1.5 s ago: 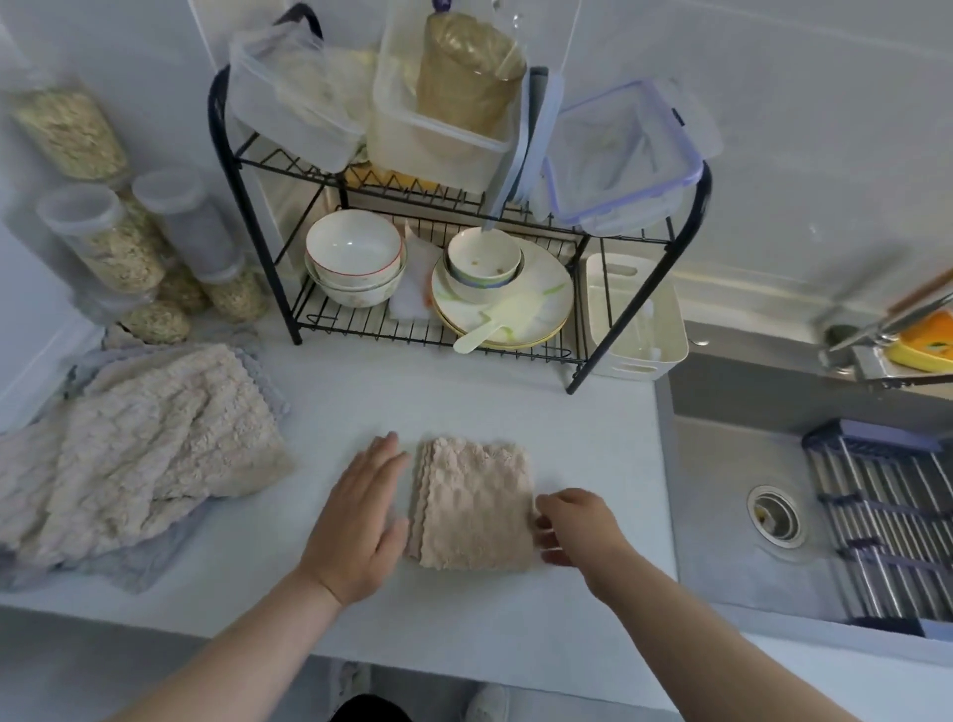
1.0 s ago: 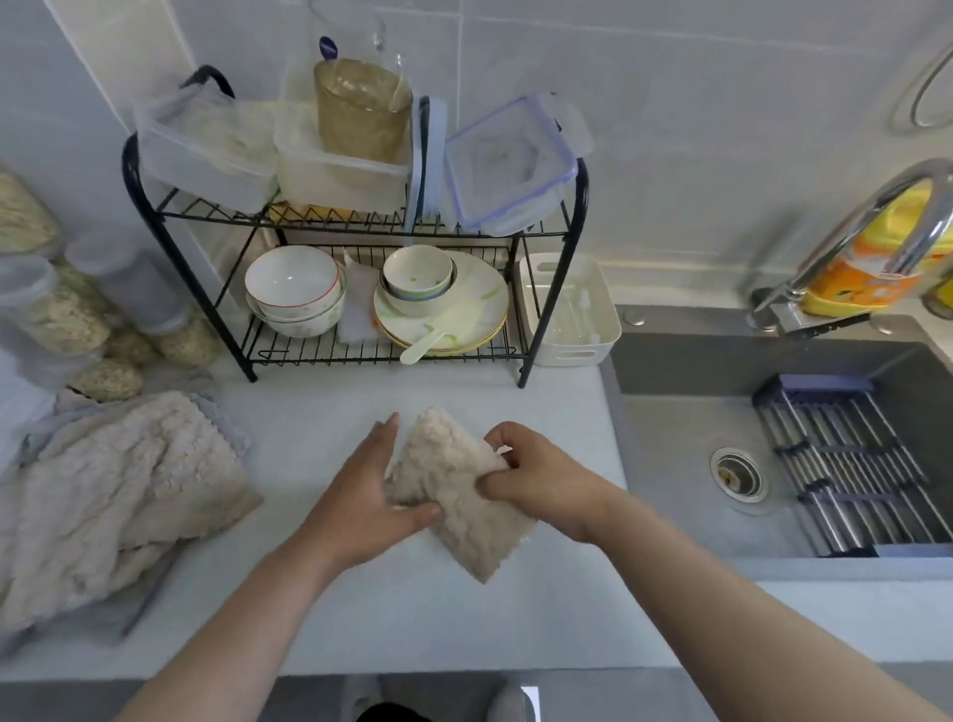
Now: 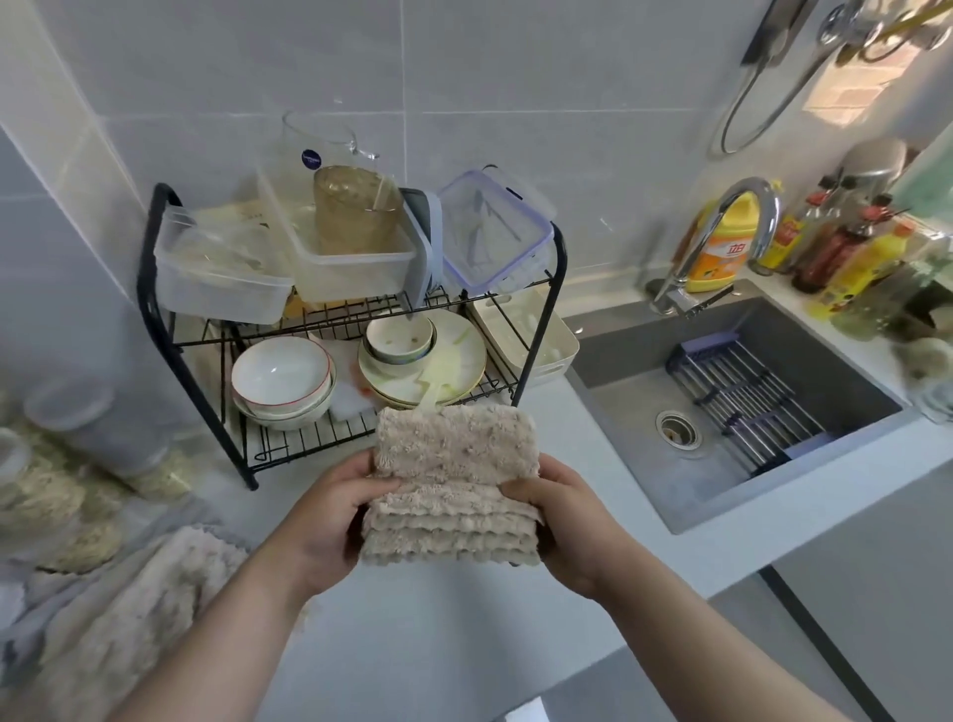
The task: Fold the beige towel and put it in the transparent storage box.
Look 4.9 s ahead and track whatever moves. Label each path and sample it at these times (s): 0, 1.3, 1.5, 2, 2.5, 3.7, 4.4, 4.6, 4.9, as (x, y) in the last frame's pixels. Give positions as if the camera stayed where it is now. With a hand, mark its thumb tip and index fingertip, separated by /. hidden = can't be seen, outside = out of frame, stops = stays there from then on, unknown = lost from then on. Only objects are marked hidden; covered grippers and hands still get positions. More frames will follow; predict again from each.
beige towel: (453, 485) outside outside outside outside outside outside outside outside
left hand: (408, 491)/(424, 456) outside outside outside outside outside outside outside outside
right hand: (505, 496)/(481, 476) outside outside outside outside outside outside outside outside

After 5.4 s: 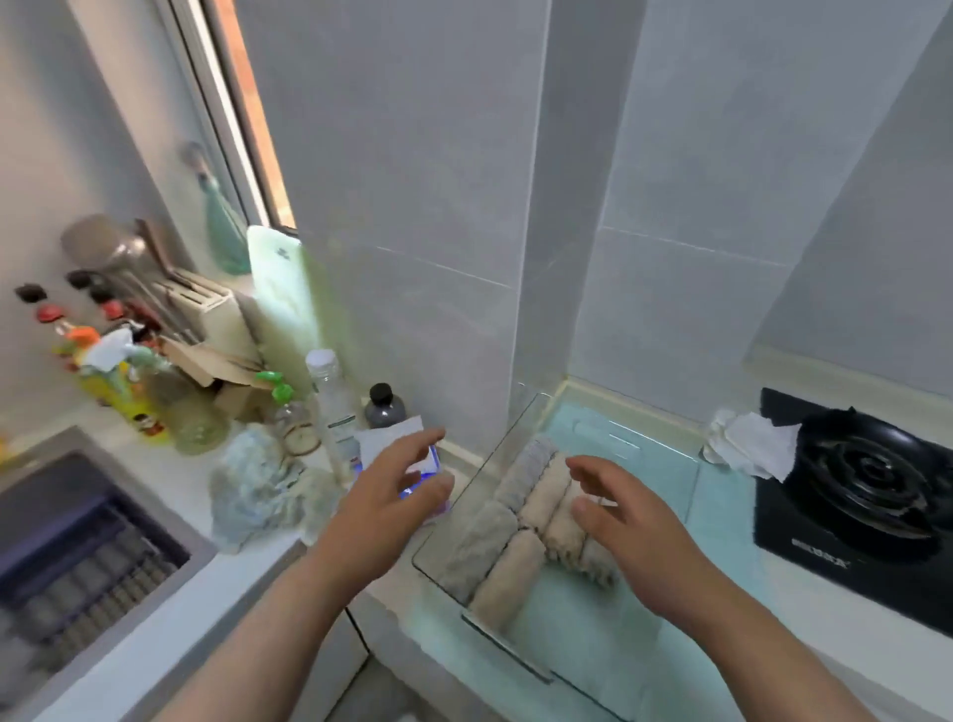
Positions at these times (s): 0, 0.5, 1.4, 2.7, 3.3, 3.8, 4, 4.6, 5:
right hand: (568, 496)/(561, 455) outside unknown

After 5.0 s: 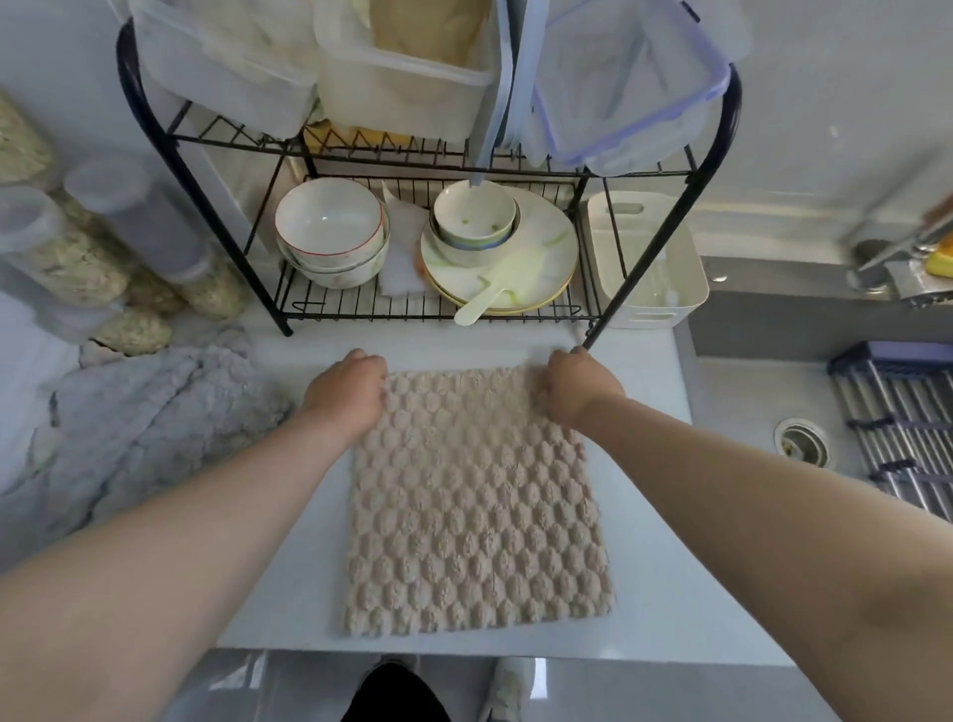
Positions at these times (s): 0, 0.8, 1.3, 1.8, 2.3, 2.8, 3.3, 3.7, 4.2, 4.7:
beige towel: (474, 499) (494, 583) (496, 594) (543, 533) (496, 507) (471, 507) (507, 506) (607, 644) (436, 435) (527, 468)
left hand: (371, 385)/(378, 382) (357, 604)/(359, 610) (386, 609)/(378, 590) (525, 546)/(504, 454) (445, 527)/(433, 459) (391, 495)/(398, 449) (481, 504)/(451, 426) (516, 539)/(525, 484) (389, 409)/(408, 375) (516, 423)/(518, 375)
right hand: (559, 390)/(556, 374) (607, 587)/(606, 582) (599, 548)/(600, 530) (635, 489)/(637, 487) (514, 459)/(519, 431) (549, 461)/(540, 463) (521, 512)/(524, 517) (618, 480)/(594, 451) (514, 455)/(495, 405) (591, 466)/(606, 433)

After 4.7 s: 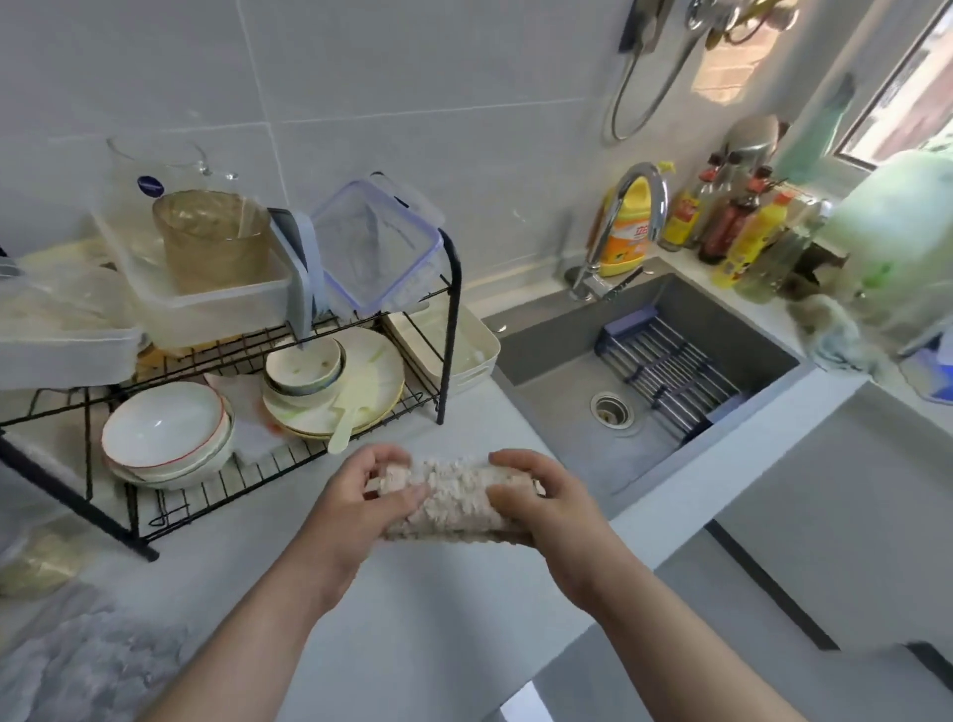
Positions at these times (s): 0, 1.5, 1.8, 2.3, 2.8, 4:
beige towel: (454, 502) outside outside outside outside outside
left hand: (430, 493)/(413, 462) outside outside outside outside outside
right hand: (489, 493)/(487, 468) outside outside outside outside outside

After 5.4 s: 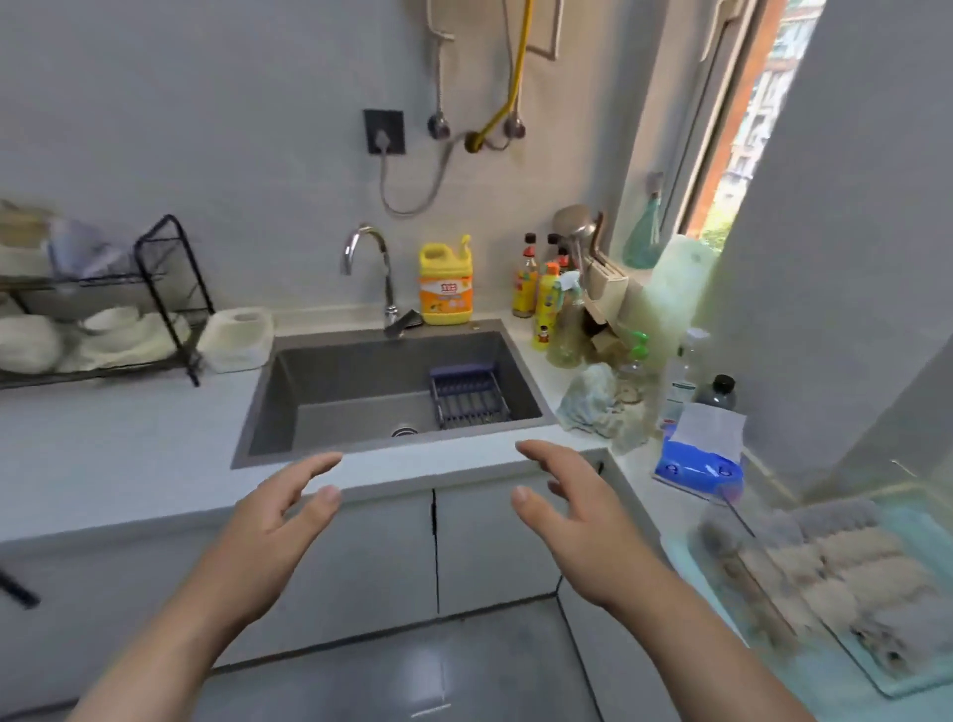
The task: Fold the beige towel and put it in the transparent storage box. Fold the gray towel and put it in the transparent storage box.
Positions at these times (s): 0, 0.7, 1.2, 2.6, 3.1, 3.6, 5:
gray towel: hidden outside outside outside outside outside (79, 470)
left hand: (330, 493)/(352, 454) outside outside outside outside outside (41, 421)/(54, 410)
right hand: (510, 485)/(511, 437) outside outside outside outside (10, 343)/(8, 341) (163, 405)/(178, 404)

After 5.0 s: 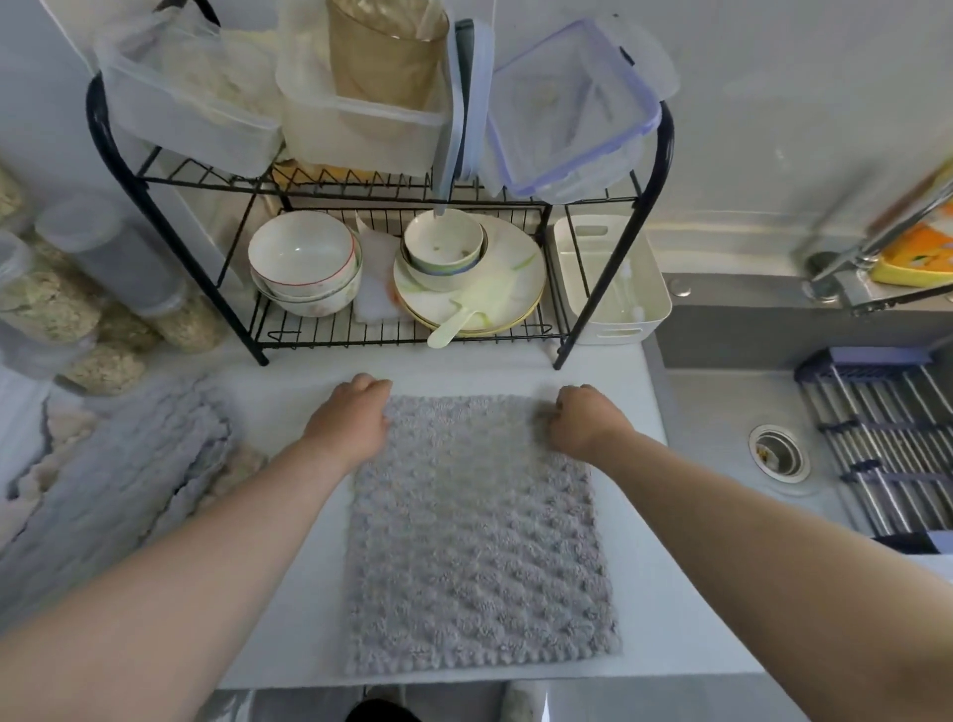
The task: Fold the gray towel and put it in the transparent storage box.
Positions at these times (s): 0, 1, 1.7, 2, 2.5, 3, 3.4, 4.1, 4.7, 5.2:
gray towel: (476, 529) (486, 576) (493, 565) (525, 493) (464, 489) (468, 492) (476, 486) (358, 427) (345, 431) (412, 416)
left hand: (382, 412)/(384, 386) (356, 642)/(356, 652) (493, 606)/(464, 490) (483, 499)/(460, 420) (422, 525)/(409, 468) (370, 486)/(367, 445) (455, 512)/(423, 434) (316, 424)/(349, 377) (274, 397)/(310, 380) (337, 430)/(377, 366)
right hand: (557, 416)/(564, 408) (618, 633)/(611, 630) (580, 535)/(578, 537) (624, 462)/(619, 453) (467, 463)/(470, 445) (568, 442)/(559, 443) (508, 504)/(534, 516) (441, 391)/(405, 375) (410, 450)/(364, 412) (473, 466)/(476, 415)

